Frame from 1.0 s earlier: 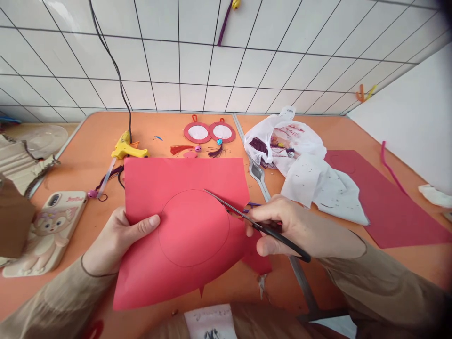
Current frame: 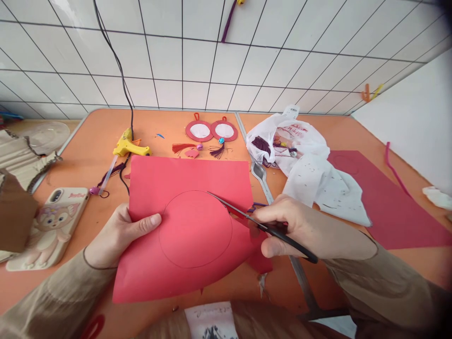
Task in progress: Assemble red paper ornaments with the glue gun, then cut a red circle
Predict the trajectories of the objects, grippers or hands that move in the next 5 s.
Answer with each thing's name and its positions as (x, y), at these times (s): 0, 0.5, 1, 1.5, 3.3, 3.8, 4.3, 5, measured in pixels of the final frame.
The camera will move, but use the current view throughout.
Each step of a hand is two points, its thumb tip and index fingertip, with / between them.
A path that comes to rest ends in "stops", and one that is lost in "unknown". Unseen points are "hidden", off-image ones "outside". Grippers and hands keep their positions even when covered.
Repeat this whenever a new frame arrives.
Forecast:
red paper sheet with drawn circle: (188, 222) (187, 223) (187, 224) (186, 222) (203, 185) (198, 193) stops
black-handled scissors: (252, 219) (253, 220) (254, 222) (252, 221) hidden (286, 210) (261, 208) (272, 199)
left hand: (172, 214)/(168, 209) (170, 215)/(168, 211) (171, 215)/(168, 209) (168, 211)/(167, 207) (176, 174)/(182, 153) (183, 179)/(189, 167) (187, 180)/(193, 165) (190, 180)/(193, 171)
right hand: (258, 257)/(269, 244) (257, 257)/(283, 238) (262, 259)/(281, 242) (263, 264)/(270, 239) unknown

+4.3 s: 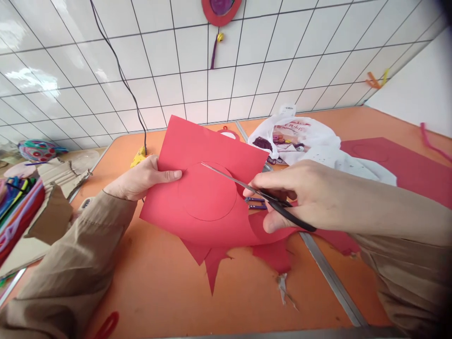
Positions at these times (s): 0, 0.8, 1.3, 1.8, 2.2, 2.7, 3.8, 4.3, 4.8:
red paper sheet with drawn circle: (202, 186) (201, 188) (196, 180) (191, 175) (189, 173) (196, 177) (203, 183) stops
black-handled scissors: (258, 192) (261, 178) (267, 179) (277, 169) (266, 175) (266, 172) stops
left hand: (185, 171)/(193, 162) (188, 172)/(194, 169) (177, 159)/(183, 162) (167, 154)/(174, 155) (165, 153)/(171, 154) (172, 156)/(179, 157) (182, 161)/(187, 166) (181, 162)/(186, 164) (185, 167)/(187, 162)
right hand: (258, 219)/(281, 205) (257, 221)/(275, 203) (253, 215)/(274, 196) (284, 200)/(266, 188) (273, 201)/(260, 195) (261, 194)/(253, 191) (265, 192)/(252, 190) (274, 200)/(248, 189) (272, 197)/(248, 190)

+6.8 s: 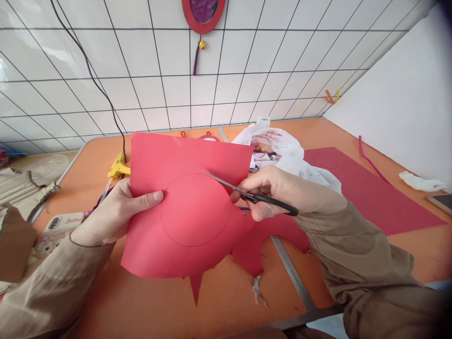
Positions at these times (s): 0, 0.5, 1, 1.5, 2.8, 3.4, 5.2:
right hand: (252, 220)/(232, 206) (252, 223)/(234, 208) (251, 228)/(237, 208) (249, 227)/(233, 208) (250, 223)/(234, 209) (247, 228)/(236, 209) (248, 229)/(239, 217)

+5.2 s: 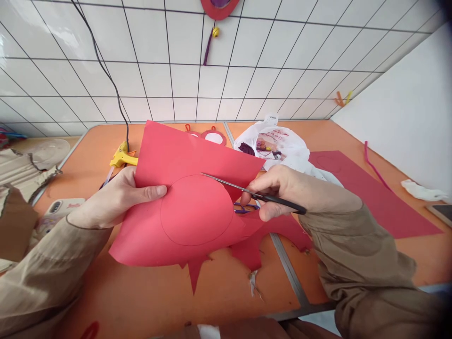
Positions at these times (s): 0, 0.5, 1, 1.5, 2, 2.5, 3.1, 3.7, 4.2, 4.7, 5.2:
red paper sheet with drawn circle: (191, 201) (191, 201) (191, 202) (190, 207) (190, 207) (190, 209) (188, 208) (191, 211) (195, 229) (215, 195) (212, 168)
black-handled scissors: (251, 193) (252, 194) (251, 195) (253, 198) (253, 198) (253, 199) (254, 202) (254, 204) (266, 168) (296, 139) (311, 127)
left hand: (169, 187)/(176, 178) (169, 188)/(177, 176) (168, 190)/(179, 176) (169, 192)/(181, 181) (169, 193)/(180, 184) (167, 194)/(178, 185) (166, 193)/(178, 182) (171, 195)/(181, 190) (185, 217)/(184, 228) (156, 185)/(164, 190) (164, 181)/(175, 172)
right hand: (252, 224)/(243, 212) (257, 222)/(245, 212) (256, 226)/(246, 214) (258, 230)/(250, 215) (255, 228)/(249, 214) (256, 229)/(249, 215) (258, 233)/(254, 219) (269, 241)/(254, 219) (238, 196)/(245, 173) (263, 164)/(273, 158) (268, 149)/(280, 143)

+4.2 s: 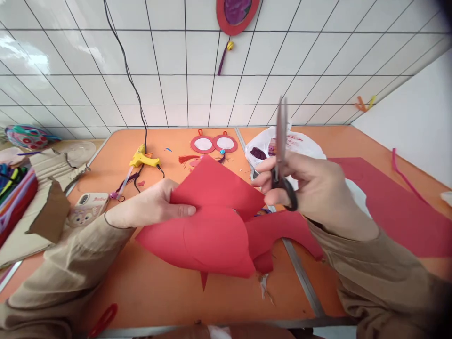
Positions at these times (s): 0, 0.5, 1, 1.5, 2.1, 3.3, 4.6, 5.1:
red paper sheet with drawn circle: (208, 222) (228, 192) (226, 167) (212, 166) (184, 152) (196, 164) (203, 174) (204, 174)
black-handled scissors: (279, 168) (309, 141) (325, 130) (308, 136) (265, 172) (254, 167) stops
left hand: (200, 210)/(198, 221) (174, 180)/(180, 186) (183, 176)/(191, 170) (181, 164)/(176, 156) (166, 148)/(161, 145) (179, 161)/(174, 158) (186, 168)/(181, 165) (186, 169)/(182, 165)
right hand: (251, 194)/(258, 172) (276, 165)/(286, 159) (280, 151)/(293, 145) (271, 153)/(282, 150) (292, 180)/(250, 198) (272, 171)/(238, 186) (271, 175)/(247, 190) (271, 175)/(249, 189)

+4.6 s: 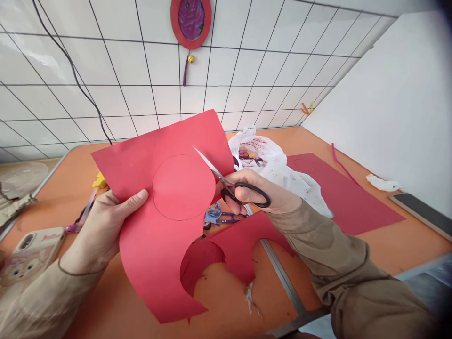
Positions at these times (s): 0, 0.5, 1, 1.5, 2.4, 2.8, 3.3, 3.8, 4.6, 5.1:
right hand: (234, 193)/(220, 204) (235, 192)/(221, 202) (235, 195)/(232, 204) (234, 193)/(228, 204) (236, 191)/(234, 203) (235, 191)/(232, 202) (235, 191)/(224, 201) stops

